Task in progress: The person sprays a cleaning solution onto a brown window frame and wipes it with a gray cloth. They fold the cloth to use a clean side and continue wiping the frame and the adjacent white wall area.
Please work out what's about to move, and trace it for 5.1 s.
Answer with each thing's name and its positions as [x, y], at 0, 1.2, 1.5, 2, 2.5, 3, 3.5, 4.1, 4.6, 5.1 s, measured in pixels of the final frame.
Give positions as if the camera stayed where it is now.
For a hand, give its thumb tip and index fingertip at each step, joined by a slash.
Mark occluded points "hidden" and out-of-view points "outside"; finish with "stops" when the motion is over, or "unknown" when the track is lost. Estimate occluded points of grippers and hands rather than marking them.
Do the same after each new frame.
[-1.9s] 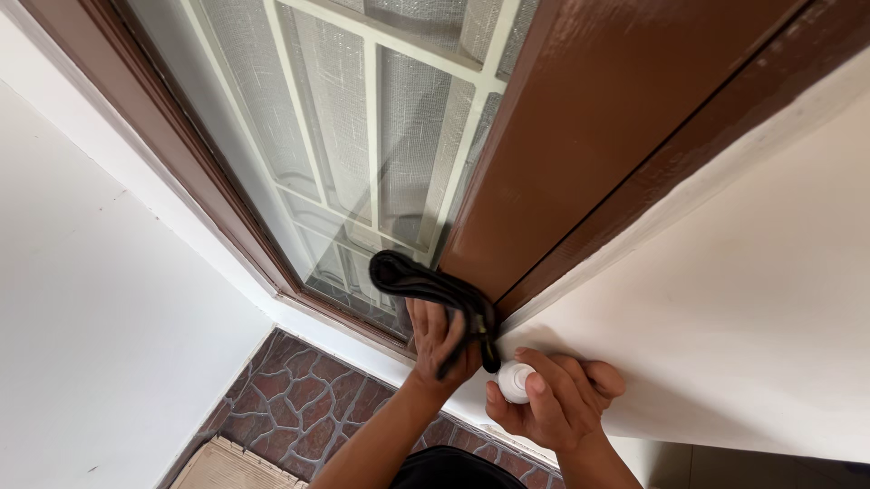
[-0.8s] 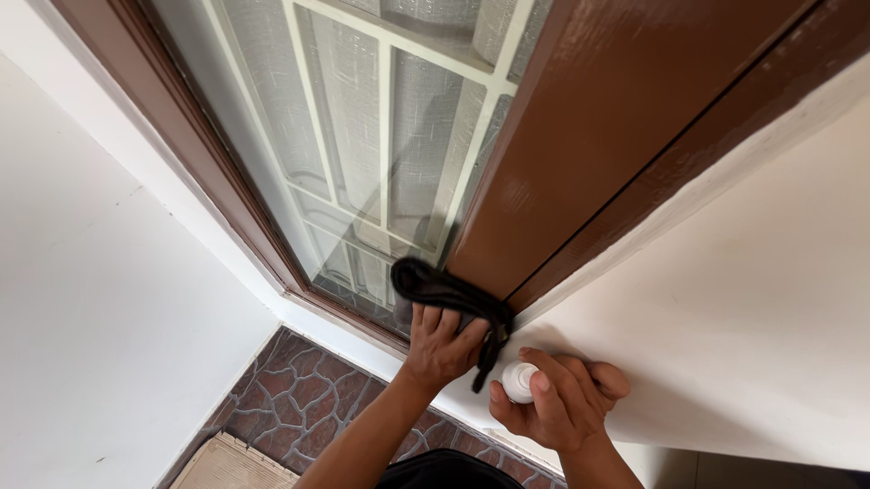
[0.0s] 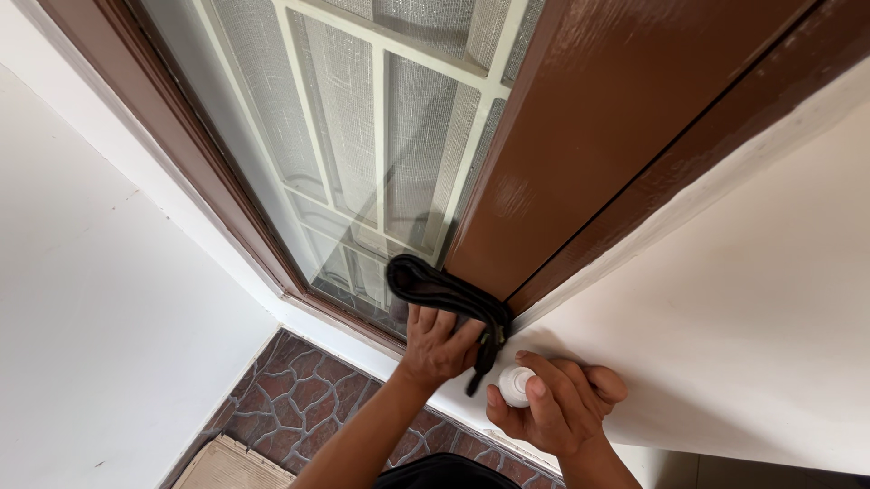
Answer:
gray cloth with black and yellow edging: [450, 299] [436, 325] [454, 318] [437, 324] [440, 303] [454, 318] [433, 323] [436, 304] [449, 311] [439, 309]
small white spray bottle: [518, 387] [509, 375] [507, 373] [505, 373] [508, 373] [512, 374] [511, 379] [517, 380] stops
left hand: [488, 327]/[487, 309] [467, 342]/[461, 336] [484, 340]/[490, 330] [469, 346]/[466, 337] [480, 343]/[471, 312] [483, 340]/[493, 331] [471, 352]/[464, 328] [476, 329]/[465, 303] [483, 335]/[491, 326] [478, 333]/[467, 309]

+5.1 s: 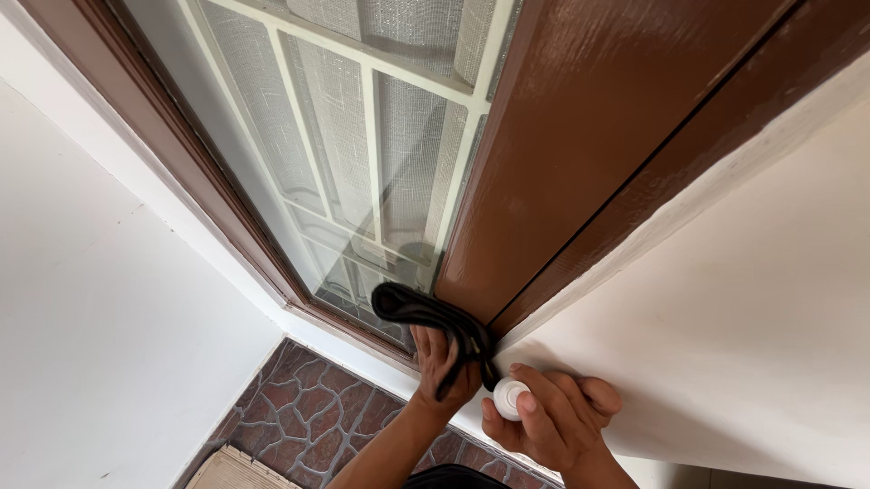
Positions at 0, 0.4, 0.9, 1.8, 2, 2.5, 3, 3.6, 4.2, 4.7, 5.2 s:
gray cloth with black and yellow edging: [435, 321] [438, 283] [442, 330] [452, 307] [437, 298] [447, 317] [429, 313] [434, 300] [450, 315] [425, 333] [430, 307]
small white spray bottle: [511, 399] [507, 399] [504, 395] [504, 395] [503, 394] [502, 394] [502, 392] [500, 388] [497, 386] [490, 386] [485, 383]
left hand: [474, 345]/[463, 320] [487, 323]/[469, 300] [468, 350]/[473, 344] [485, 339]/[491, 325] [484, 338]/[467, 311] [478, 341]/[482, 333] [465, 341]/[450, 316] [469, 325]/[467, 310] [477, 340]/[482, 331] [454, 351]/[451, 344] [473, 340]/[458, 319]
right hand: [489, 397]/[529, 386] [487, 397]/[525, 384] [486, 392]/[521, 380] [485, 396]/[522, 379] [483, 393]/[521, 377] [482, 393]/[519, 378] [483, 392]/[520, 380] [480, 390]/[518, 376] [478, 390]/[513, 373] [472, 385]/[505, 372] [469, 379]/[501, 361]

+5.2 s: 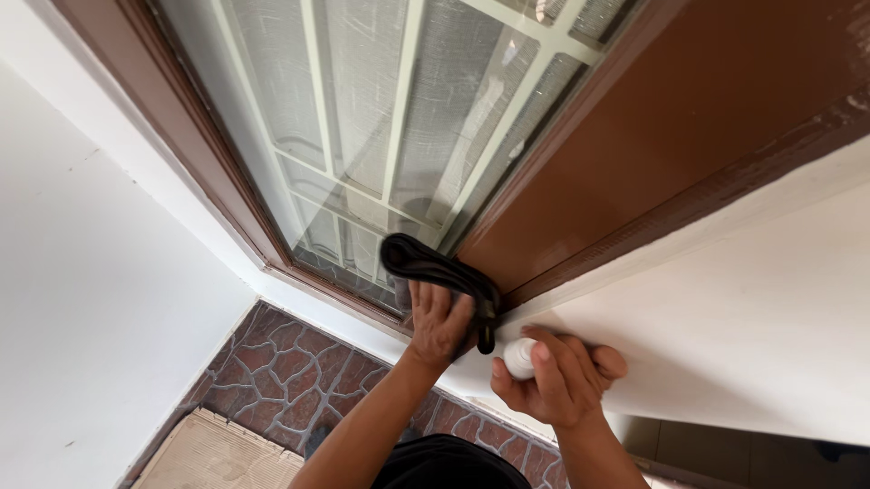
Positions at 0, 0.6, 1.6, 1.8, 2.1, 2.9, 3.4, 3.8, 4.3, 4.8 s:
gray cloth with black and yellow edging: [442, 277] [459, 289] [450, 288] [442, 299] [452, 301] [457, 301] [442, 295] [456, 299] [455, 287] [460, 282]
small white spray bottle: [521, 360] [514, 358] [527, 373] [528, 379] [522, 383] [507, 363] [511, 357] [508, 349] [506, 334] [503, 334]
left hand: [486, 311]/[473, 290] [486, 313]/[496, 301] [483, 315]/[469, 290] [476, 323]/[453, 296] [480, 325]/[484, 316] [463, 323]/[484, 315] [468, 314]/[465, 302] [469, 316]/[488, 313] [474, 306]/[488, 295] [481, 301]/[493, 290]
right hand: [499, 355]/[542, 339] [493, 357]/[527, 329] [506, 370]/[539, 346] [507, 375]/[541, 349] [502, 382]/[532, 355] [501, 367]/[532, 331] [489, 342]/[536, 323] [487, 337]/[531, 321] [490, 320]/[528, 305] [495, 314]/[527, 318]

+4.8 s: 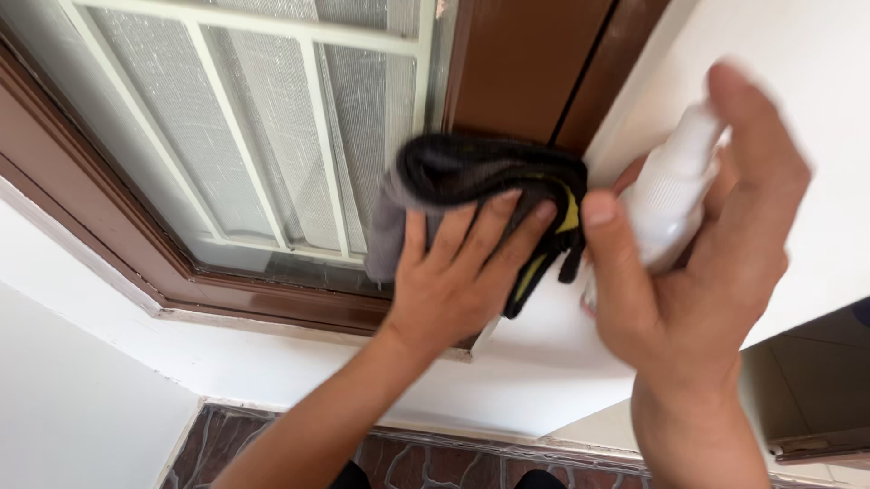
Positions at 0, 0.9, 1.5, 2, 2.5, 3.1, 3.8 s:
gray cloth with black and yellow edging: [476, 215] [478, 237] [470, 276] [472, 275] [464, 267] [470, 223] [469, 209]
small white spray bottle: [655, 217] outside outside outside outside outside [749, 243]
left hand: [529, 244]/[551, 197] [529, 264]/[549, 207] [517, 296]/[528, 259] [515, 293]/[524, 255] [512, 289]/[521, 248] [523, 250]/[540, 196] [520, 235]/[547, 184]
right hand: [605, 188]/[737, 101] [840, 164]/outside [851, 170]/outside unknown

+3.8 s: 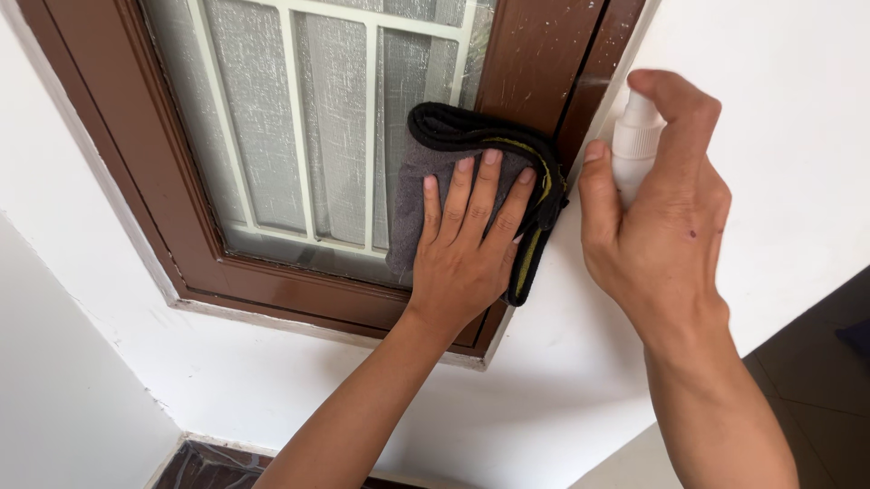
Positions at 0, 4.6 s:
gray cloth with black and yellow edging: [473, 198] [547, 25]
small white spray bottle: [633, 170] [695, 107]
left hand: [511, 225]/[527, 175] [601, 4]/[602, 19]
right hand: [607, 140]/[655, 81] [707, 81]/outside

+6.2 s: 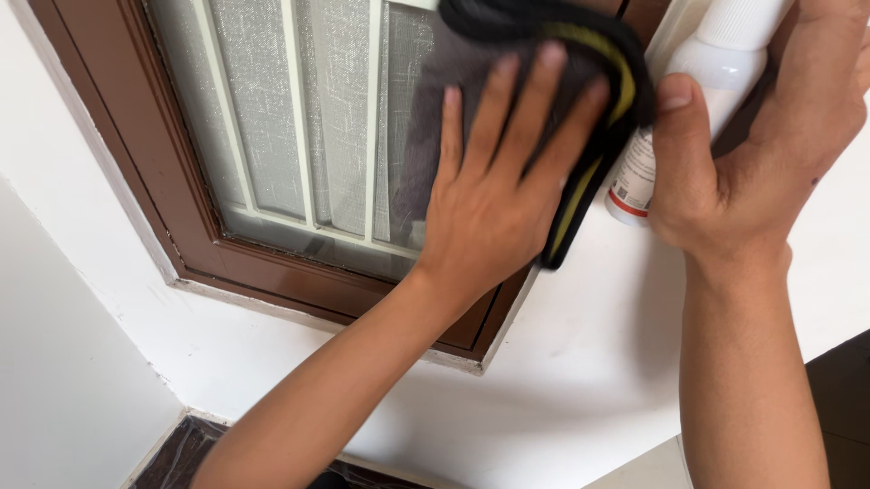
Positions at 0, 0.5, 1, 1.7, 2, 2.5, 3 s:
gray cloth with black and yellow edging: [514, 125] [552, 70] [517, 133] [497, 183] [493, 136] [516, 168] [515, 190]
small white spray bottle: [696, 106] [698, 107] [694, 124] [678, 136] [675, 136] [674, 139] [686, 141]
left hand: [564, 154]/[595, 80] [591, 104]/[632, 11] [577, 169]/[603, 98] [540, 206]/[568, 151] [539, 139]/[538, 55] [552, 195]/[583, 132] [556, 207]/[582, 145]
right hand: [671, 92]/outside [686, 109]/[761, 3] [691, 117]/[728, 39] [677, 122]/[688, 78] [676, 117]/[665, 93] [684, 115]/[654, 104] [702, 127]/[658, 114]

